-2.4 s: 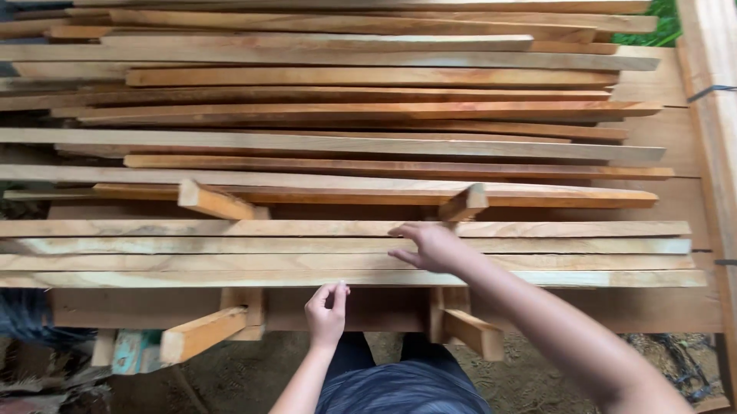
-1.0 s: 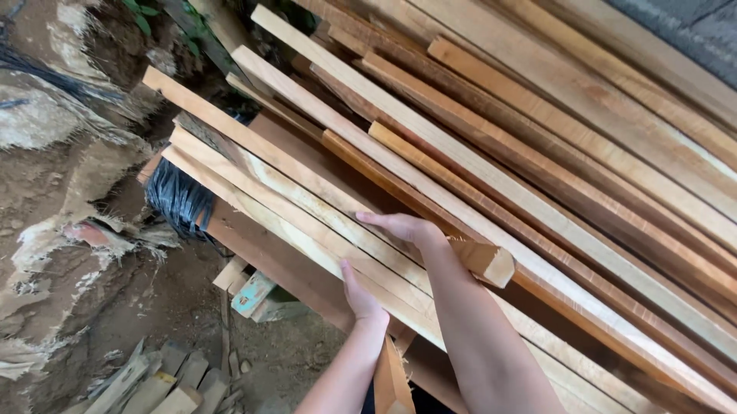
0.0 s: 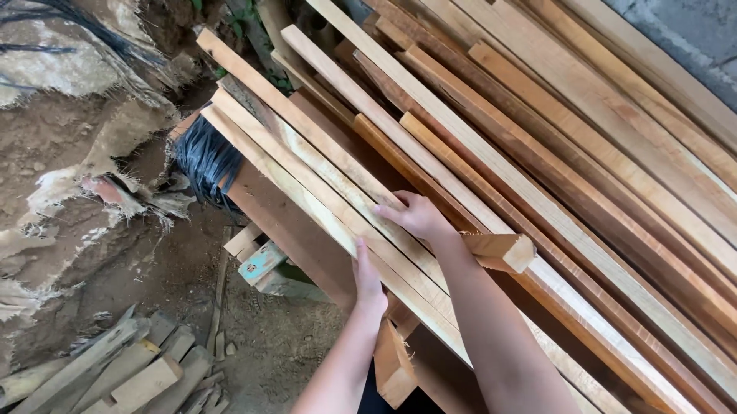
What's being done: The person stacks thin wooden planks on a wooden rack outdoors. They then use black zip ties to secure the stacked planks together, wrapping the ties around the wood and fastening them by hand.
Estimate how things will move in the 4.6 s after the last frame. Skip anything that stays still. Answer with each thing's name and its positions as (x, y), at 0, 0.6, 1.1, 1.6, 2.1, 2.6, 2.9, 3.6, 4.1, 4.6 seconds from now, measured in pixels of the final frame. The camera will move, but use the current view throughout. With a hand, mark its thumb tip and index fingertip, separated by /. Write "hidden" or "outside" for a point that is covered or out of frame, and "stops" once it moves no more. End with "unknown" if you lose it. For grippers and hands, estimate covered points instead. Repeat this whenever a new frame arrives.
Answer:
bundle of pale wooden planks: (507, 351) (493, 348) (491, 352) (490, 338) (485, 332) (503, 339) stops
black plastic tie: hidden hidden hidden hidden hidden hidden (236, 203) (260, 227) (282, 233) (414, 185)
left hand: (361, 235)/(359, 239) (372, 249)/(368, 254) (352, 230)/(321, 232) (349, 222)/(336, 229) (354, 226)/(349, 247) (238, 244)/(249, 251) (211, 249)/(224, 251) (247, 213)/(251, 213) (272, 206)/(280, 204) (305, 222)/(318, 222)
right hand: (378, 207)/(392, 199) (372, 209)/(391, 204) (372, 205)/(384, 202) (353, 198)/(369, 205) (354, 195)/(377, 187) (233, 220)/(243, 206) (239, 198)/(251, 192) (253, 239)/(260, 232) (264, 241)/(281, 236) (398, 177)/(401, 167)

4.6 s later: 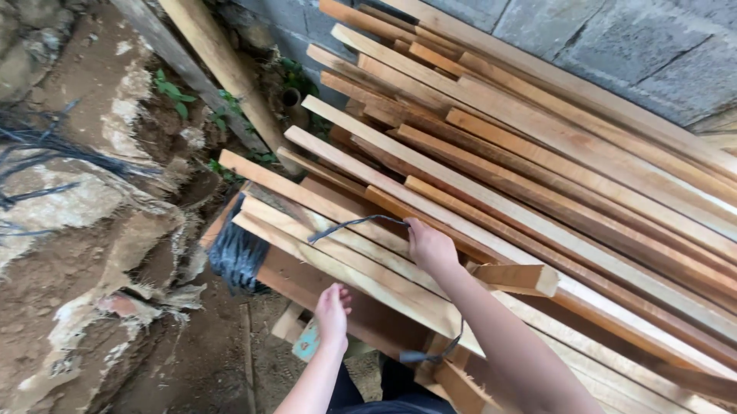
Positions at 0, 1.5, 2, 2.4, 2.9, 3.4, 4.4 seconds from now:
black plastic tie: (426, 236) (440, 276) (446, 281) (448, 279) (444, 256) (446, 261) (432, 272)
left hand: (333, 289)/(343, 286) (391, 325)/(395, 323) (396, 344)/(399, 331) (424, 366)/(428, 350) (462, 270)/(448, 286) (478, 276)/(469, 293) (442, 262)/(432, 270)
right hand: (411, 232)/(410, 221) (448, 266)/(436, 253) (454, 270)/(437, 255) (445, 255)/(437, 256) (449, 253)/(443, 244) (436, 251)/(428, 252) (440, 246)/(440, 242)

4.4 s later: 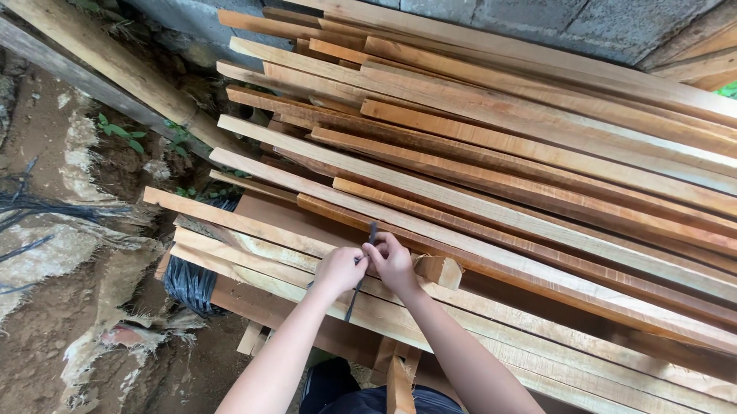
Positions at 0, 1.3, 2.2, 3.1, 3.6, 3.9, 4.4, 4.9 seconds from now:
black plastic tie: (362, 274) (361, 280) (366, 272) (366, 277) (368, 281) (362, 295) (364, 287) (366, 278)
left hand: (366, 263)/(360, 273) (372, 262)/(363, 277) (361, 278)/(358, 290) (362, 281)/(351, 303) (363, 283)/(360, 301) (358, 259)/(355, 272) (353, 262)/(355, 273) (364, 268)/(354, 290)
right hand: (366, 246)/(369, 241) (373, 246)/(369, 253) (380, 233)/(380, 241) (372, 244)/(368, 252) (372, 246)/(377, 262) (372, 259)/(374, 264) (370, 255)/(377, 261) (374, 253)/(380, 256)

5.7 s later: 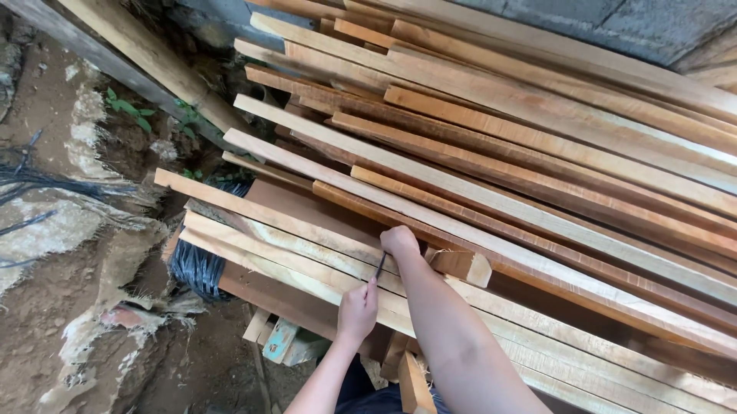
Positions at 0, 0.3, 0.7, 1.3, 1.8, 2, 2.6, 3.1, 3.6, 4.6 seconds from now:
black plastic tie: (379, 271) (378, 268) (378, 264) (377, 265) (380, 269) (383, 275) (382, 261) (384, 258) (384, 257) (380, 268)
left hand: (374, 281)/(366, 311) (372, 281)/(365, 308) (372, 279)/(365, 307) (373, 287)/(376, 306) (369, 283)/(373, 304) (358, 249)/(361, 266) (375, 246)/(377, 242) (381, 243)/(381, 244) (382, 244)/(382, 244) (377, 249)/(377, 250)
right hand: (387, 236)/(394, 241) (391, 228)/(383, 244) (382, 238)/(377, 244) (385, 236)/(380, 246) (386, 230)/(379, 235) (381, 238)/(387, 240) (383, 240)/(382, 247) (384, 236)/(387, 241) (392, 241)/(387, 240) (387, 256)/(392, 259)

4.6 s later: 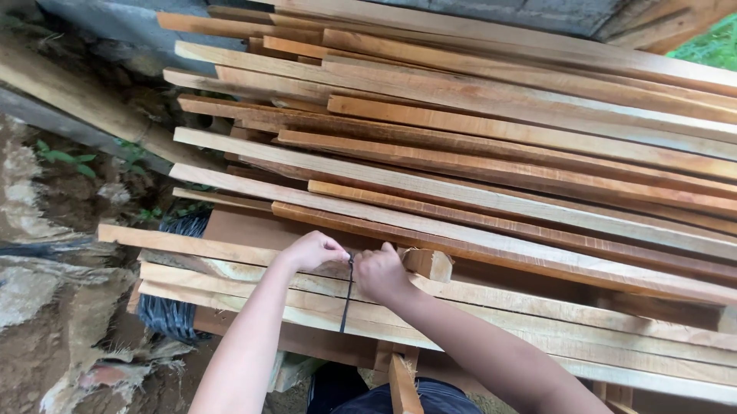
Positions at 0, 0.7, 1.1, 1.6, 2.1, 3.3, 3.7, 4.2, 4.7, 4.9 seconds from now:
black plastic tie: (350, 279) (344, 280) (348, 279) (357, 276) (352, 267) (350, 284) (350, 284) (351, 275) (361, 263) (362, 264)
left hand: (344, 261)/(345, 261) (339, 252)/(339, 249) (353, 262)/(348, 260) (357, 262)/(353, 261) (355, 259)/(351, 259) (300, 305)/(325, 291) (301, 305)/(326, 291) (307, 292)/(280, 315) (362, 249)/(360, 251) (364, 251)/(361, 254)
right hand: (356, 265)/(362, 267) (343, 269)/(346, 257) (348, 245)/(343, 251) (351, 235)/(345, 243) (353, 228)/(345, 237) (328, 281)/(353, 269) (327, 283)/(344, 274) (350, 242)/(347, 238) (356, 225)/(350, 241) (359, 221)/(354, 235)

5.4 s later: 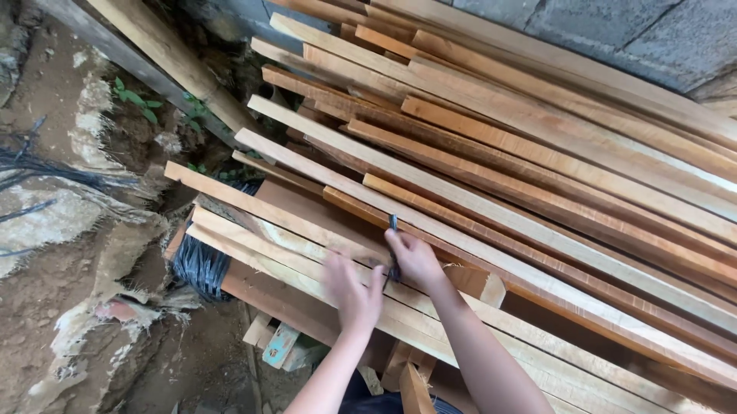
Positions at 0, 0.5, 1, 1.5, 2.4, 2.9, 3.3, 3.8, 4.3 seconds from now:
bundle of pale wooden planks: (489, 345) (489, 342) (493, 331) (533, 345) (533, 345) (533, 345) (533, 345) (532, 339) (542, 341)
black plastic tie: hidden hidden hidden hidden (243, 278) (359, 315) (475, 320) (503, 352) (496, 347)
left hand: (385, 265)/(344, 247) (343, 285)/(365, 284) (349, 283)/(352, 288) (270, 297)/(267, 287) (234, 303)/(232, 280) (237, 293)/(242, 285) (390, 320)/(391, 302) (432, 322)/(427, 293) (428, 325)/(424, 285)
right hand: (386, 234)/(387, 245) (362, 270)/(384, 266) (360, 266)/(381, 234) (240, 304)/(244, 293) (247, 291)/(257, 281) (370, 332)/(369, 330) (489, 328)/(494, 330) (534, 367)/(531, 347) (526, 363)/(530, 337)

